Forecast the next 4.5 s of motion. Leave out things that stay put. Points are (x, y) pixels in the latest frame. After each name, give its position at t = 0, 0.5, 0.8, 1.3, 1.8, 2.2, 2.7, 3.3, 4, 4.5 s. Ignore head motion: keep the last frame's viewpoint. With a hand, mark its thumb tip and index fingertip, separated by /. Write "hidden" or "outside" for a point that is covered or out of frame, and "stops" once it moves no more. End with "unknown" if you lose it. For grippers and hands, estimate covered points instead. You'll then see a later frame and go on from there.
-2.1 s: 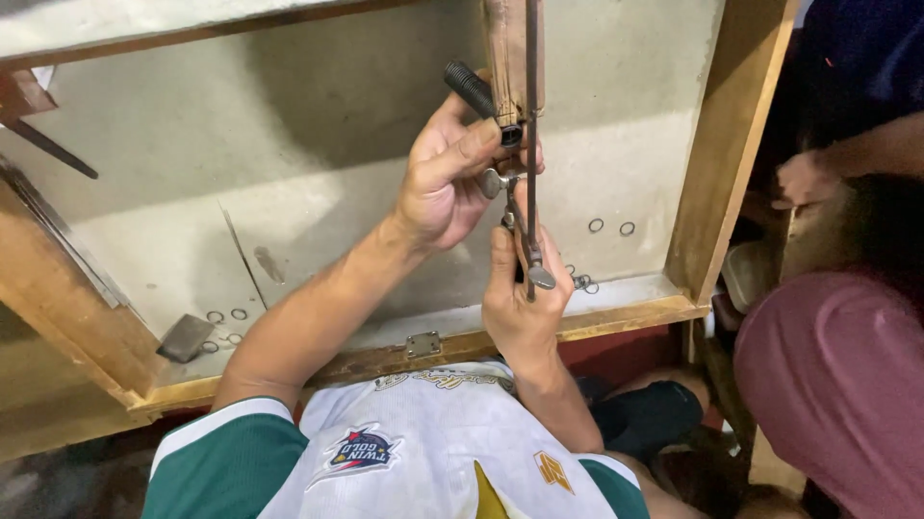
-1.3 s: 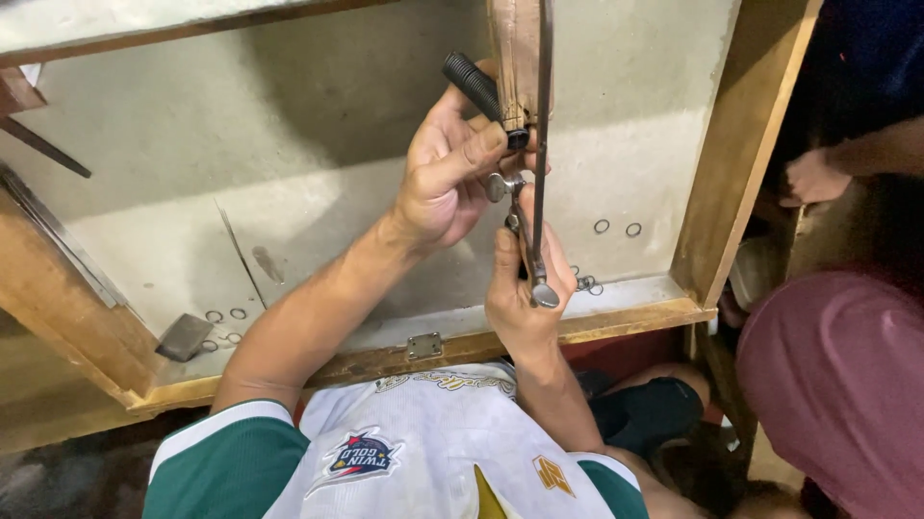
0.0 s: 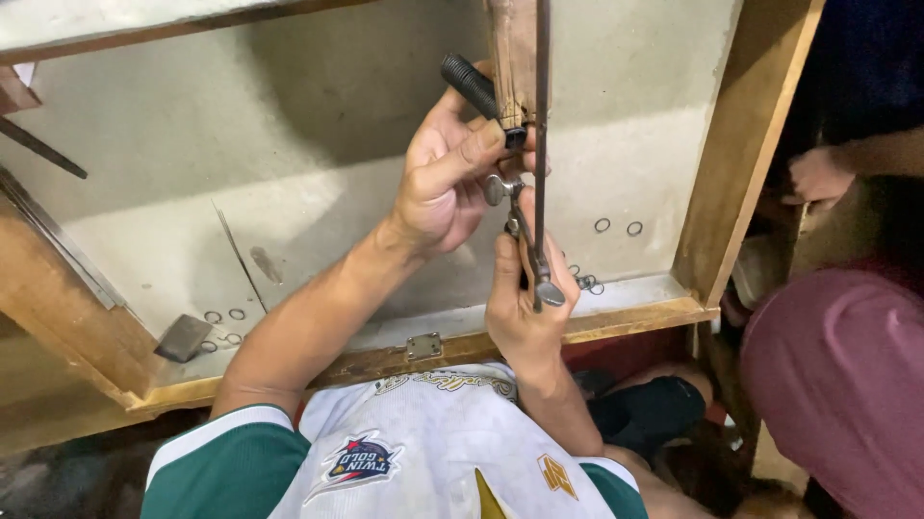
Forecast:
jeweler's saw: (539, 180) (529, 184) (529, 166) (527, 182) (527, 190) (526, 178) (527, 165) (528, 178) (528, 189) (538, 226)
black wire coil: (479, 94) (478, 93) (481, 97) (481, 93) (480, 94) (483, 100) (485, 98) (488, 105) (482, 98) (504, 116)
left hand: (498, 134)/(501, 72) (491, 139)/(501, 73) (498, 131)/(510, 95) (495, 130)/(512, 90) (492, 134)/(510, 94) (492, 130)/(504, 94) (494, 123)/(507, 90) (494, 129)/(504, 102) (494, 127)/(511, 91) (500, 200)/(526, 152)
right hand: (507, 241)/(527, 201) (506, 261)/(523, 224) (503, 241)/(520, 199) (504, 263)/(519, 221) (506, 261)/(518, 225) (502, 244)/(511, 205) (500, 235)/(510, 202) (503, 243)/(517, 205) (504, 262)/(520, 225) (502, 290)/(527, 252)

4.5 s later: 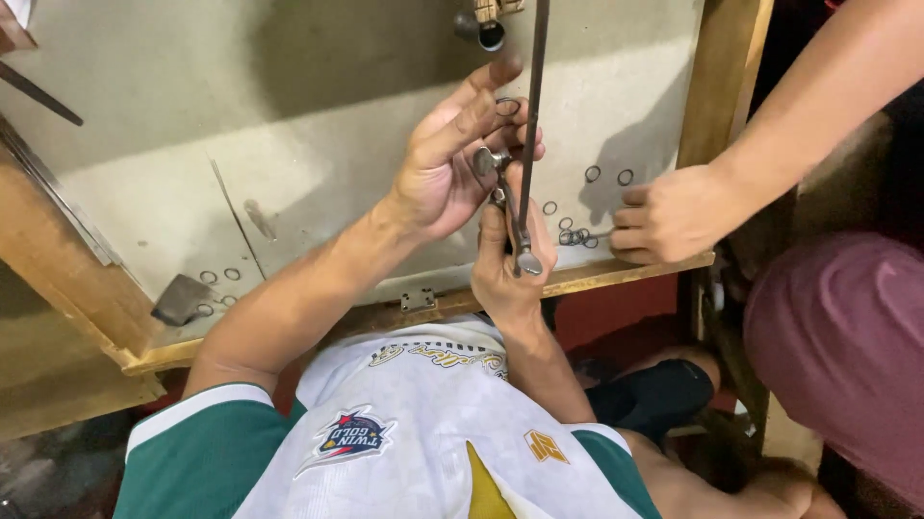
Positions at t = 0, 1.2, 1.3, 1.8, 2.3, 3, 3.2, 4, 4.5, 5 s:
jeweler's saw: (527, 144) (478, 156) (459, 161) (408, 177) (457, 176) (650, 168) (633, 172) stops
black wire coil: (479, 30) (479, 30) (479, 30) (479, 30) (479, 30) (479, 30) (479, 30) (510, 50) (595, 125) (566, 212)
small cut wire rings: (507, 108) (476, 158) (476, 159) hidden hidden (447, 131) (455, 139) (427, 135) (531, 214) (517, 232)
left hand: (487, 107)/(513, 70) (455, 152)/(478, 161) (459, 160)/(483, 163) (474, 158)/(484, 151) (438, 135)/(451, 138) (434, 127)/(442, 131) (442, 135)/(448, 138) (413, 140)/(422, 138) (523, 220)/(524, 218) (507, 237)/(513, 231)
right hand: (494, 214)/(517, 172) (475, 236)/(494, 214) (481, 237)/(491, 216) (485, 234)/(480, 212) (486, 259)/(496, 224) (618, 239)/(644, 231) (635, 189)/(674, 177) (510, 46)/(534, 28) (587, 137)/(596, 93) (553, 230)/(551, 179)

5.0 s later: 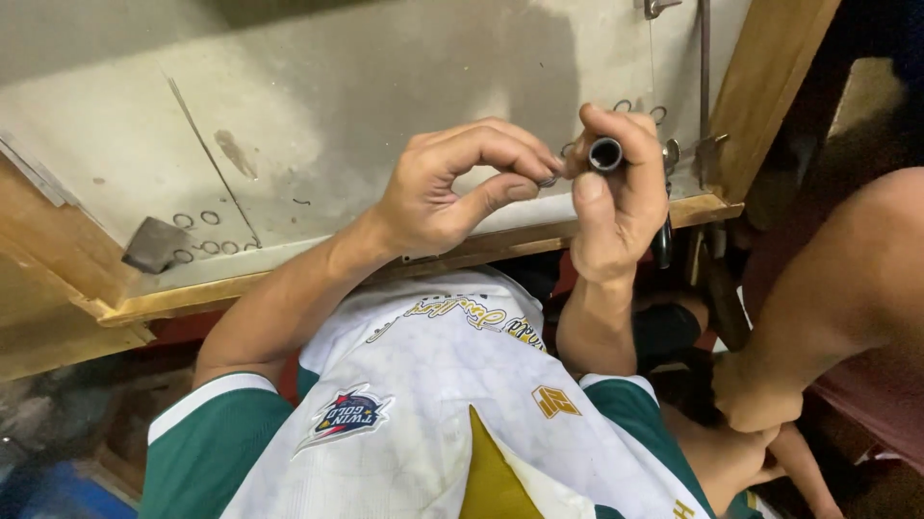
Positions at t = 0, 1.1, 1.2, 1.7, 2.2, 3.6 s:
black wire coil: (603, 154) (596, 134) (607, 132) (603, 164) (570, 193) (571, 209)
small cut wire rings: (549, 179) (539, 109) (544, 107) (540, 126) (529, 152) (529, 179)
small metal ring: hidden hidden outside (532, 126) (525, 154) (525, 180)
left hand: (536, 185)/(543, 178) outside (453, 4)/outside (522, 148)/(521, 129) (516, 170)/(511, 154) (515, 191)/(516, 180)
right hand: (591, 178)/(589, 113) (552, 108)/(553, 96) (561, 102)/(561, 88) (551, 118)/(557, 102) (526, 175)/(551, 127) (531, 162)/(549, 156)

